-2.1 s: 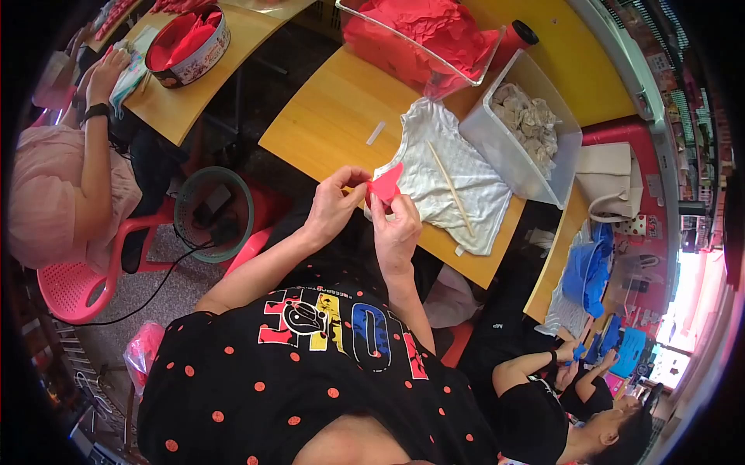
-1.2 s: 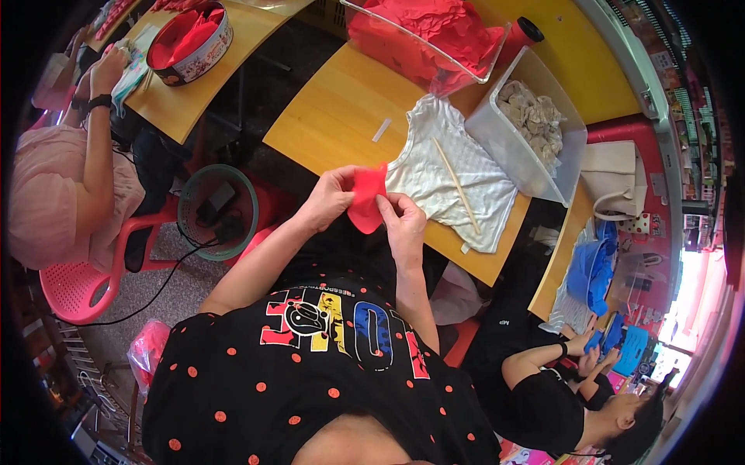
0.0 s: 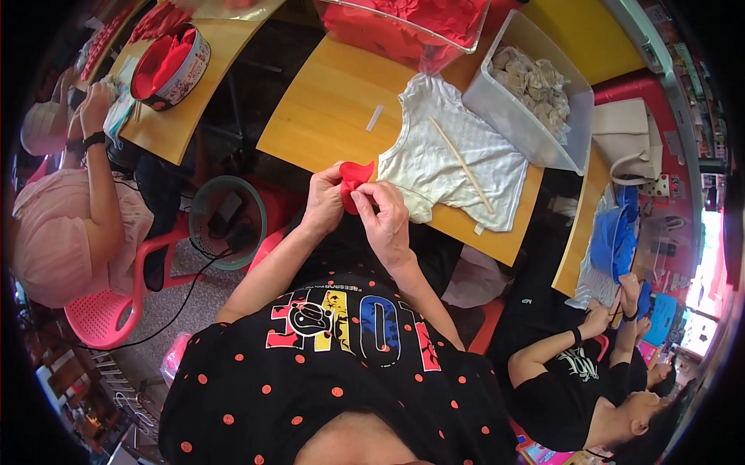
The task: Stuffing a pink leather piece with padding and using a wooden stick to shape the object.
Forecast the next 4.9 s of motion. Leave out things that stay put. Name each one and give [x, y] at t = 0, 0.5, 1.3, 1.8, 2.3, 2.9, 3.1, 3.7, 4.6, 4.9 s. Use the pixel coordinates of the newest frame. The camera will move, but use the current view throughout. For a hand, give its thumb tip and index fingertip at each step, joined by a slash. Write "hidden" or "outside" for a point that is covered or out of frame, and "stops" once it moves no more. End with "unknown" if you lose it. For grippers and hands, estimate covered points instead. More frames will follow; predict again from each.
pink leather piece: [354, 178] [351, 173] [354, 188] [367, 195] [367, 178] [367, 176] [371, 177] [379, 167] stops
left hand: [360, 180]/[363, 175] [358, 179]/[351, 166] [354, 192]/[345, 175] [360, 194]/[361, 173] [363, 177]/[363, 154] [369, 188]/[367, 160] [365, 177]/[365, 155] [366, 168]/[376, 163] [373, 175]/[372, 159] [370, 175]/[374, 174]
right hand: [357, 194]/[363, 193] [354, 196]/[362, 194] [369, 188]/[374, 187] [379, 188]/[384, 187] [381, 187]/[387, 181] [380, 185]/[380, 187] [378, 188]/[374, 189] [378, 189]/[377, 186] [382, 186]/[386, 180] [381, 186]/[387, 181]

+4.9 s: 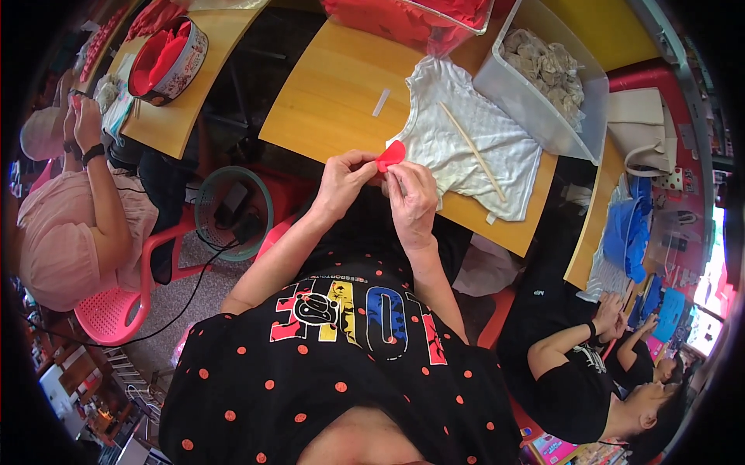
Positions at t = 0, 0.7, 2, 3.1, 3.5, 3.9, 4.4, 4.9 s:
pink leather piece: [391, 156] [388, 163] [375, 163] [369, 163] [370, 176] [384, 178] stops
left hand: [377, 163]/[381, 162] [379, 167]/[389, 159] [381, 170]/[375, 155] [375, 169]/[376, 161] [376, 182]/[375, 173] [381, 183]/[385, 181] [377, 170]/[389, 175] [382, 177]/[384, 168]
right hand: [389, 174]/[395, 169] [381, 182]/[384, 179] [372, 186]/[381, 180] [376, 185]/[379, 173] [387, 180]/[387, 174] [400, 175]/[398, 170] [402, 180]/[402, 172] [393, 185]/[398, 180]

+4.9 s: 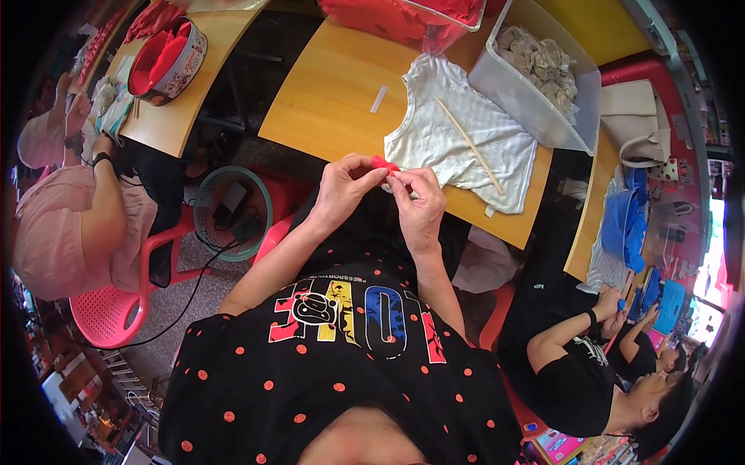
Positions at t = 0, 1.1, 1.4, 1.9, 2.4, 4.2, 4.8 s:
pink leather piece: [384, 166] [393, 163] [397, 171] [392, 176] [395, 172] [399, 153] [399, 161]
left hand: [381, 172]/[382, 162] [375, 155]/[387, 151] [379, 156]/[391, 158] [389, 169]/[387, 171] [384, 160]/[393, 166] [379, 145]/[380, 149] [385, 148]/[380, 129]
right hand: [392, 178]/[397, 174] [398, 171]/[400, 167] [410, 167]/[404, 159] [408, 170]/[409, 167] stops

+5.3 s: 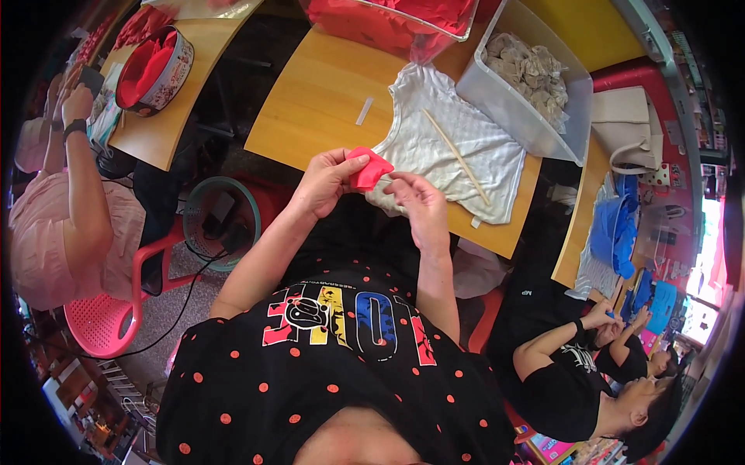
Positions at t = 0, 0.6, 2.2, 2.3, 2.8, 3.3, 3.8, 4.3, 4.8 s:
pink leather piece: [370, 169] [373, 184] [367, 177] [368, 177] [374, 186] [373, 194] [377, 197] [373, 187] [376, 193]
left hand: [365, 156]/[366, 162] [368, 175]/[373, 166] [352, 166]/[355, 162] [355, 170]/[357, 165] [366, 187]/[372, 165] [364, 195]/[374, 174] [368, 196]/[381, 176] [360, 183]/[368, 170] [363, 194]/[366, 185]
right hand: [396, 183]/[392, 176] [383, 192]/[383, 187] [377, 190]/[385, 181] [375, 190]/[379, 183] [395, 181]/[383, 193] [390, 192]/[382, 200] [385, 204]/[375, 200] [388, 195]/[372, 186] [387, 194]/[381, 189]

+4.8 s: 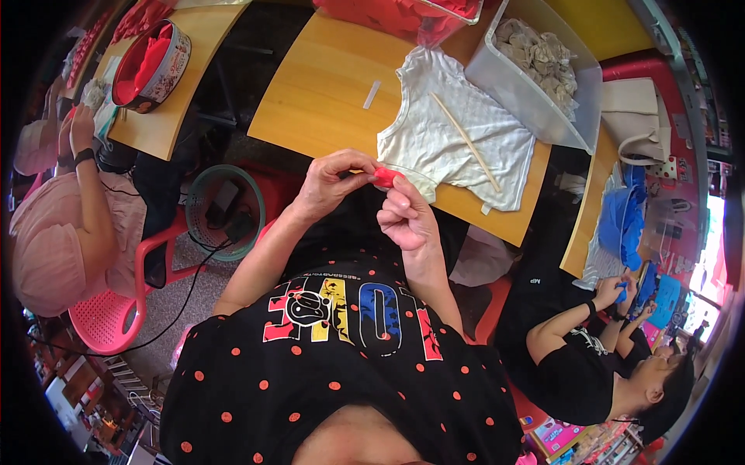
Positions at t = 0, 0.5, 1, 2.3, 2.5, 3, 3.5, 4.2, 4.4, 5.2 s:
pink leather piece: [385, 178] [365, 160] [349, 144] [368, 157] [369, 162] [361, 190] [329, 209] [354, 194] [357, 205] [346, 203]
wooden stick: [467, 142] [467, 142] [460, 128] [396, 188] [393, 191] [384, 220] [344, 245] [359, 244] stops
left hand: [371, 179]/[375, 170] [355, 149]/[361, 143] [338, 121]/[356, 119] [369, 145]/[381, 141] [370, 155]/[379, 150] [362, 185]/[371, 179] [312, 181]/[338, 168] [296, 195]/[336, 183] [319, 199]/[347, 194] [316, 195]/[335, 183]
right hand: [397, 179]/[390, 174] [416, 175]/[399, 175] [473, 154]/[476, 150] [406, 195]/[398, 191] [402, 197]/[393, 192] [396, 219]/[387, 213] [361, 238]/[352, 237] [377, 242]/[369, 245] stops

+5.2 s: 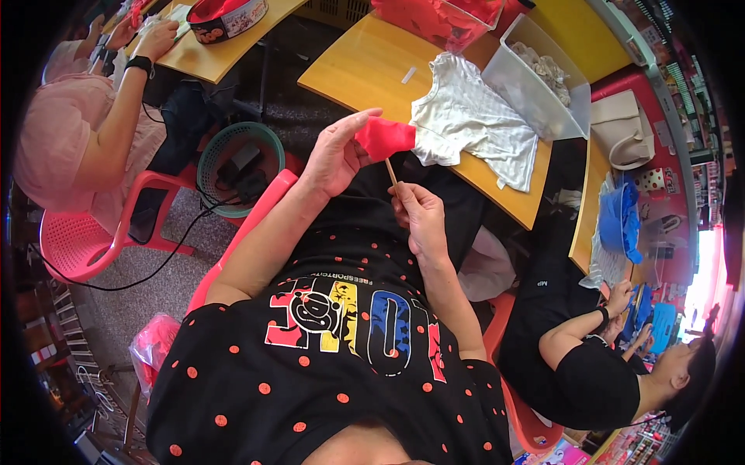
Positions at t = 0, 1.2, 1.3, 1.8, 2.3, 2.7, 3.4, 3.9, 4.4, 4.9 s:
pink leather piece: [384, 137] [395, 136] [393, 138] [369, 146] [378, 149] [380, 153] [382, 154] [375, 149] [376, 138] [379, 141]
wooden stick: [390, 170] [410, 170] [406, 171] [389, 177] [391, 180] [402, 179] [403, 179] [393, 177] [394, 171] [390, 171]
left hand: [363, 116]/[379, 116] [382, 142]/[390, 142] [377, 132]/[384, 125] [362, 125]/[372, 123] [362, 123]/[372, 126] [374, 133]/[373, 135] [375, 136]/[377, 137] [361, 117]/[375, 119] [355, 112]/[366, 113] [359, 119]/[367, 118]
right hand: [402, 184]/[391, 192] [417, 177]/[405, 183] [414, 179]/[402, 185] [399, 185]/[389, 191] [398, 185]/[387, 196] [401, 182]/[399, 185] [404, 182]/[400, 182] [400, 183]/[390, 189] stops

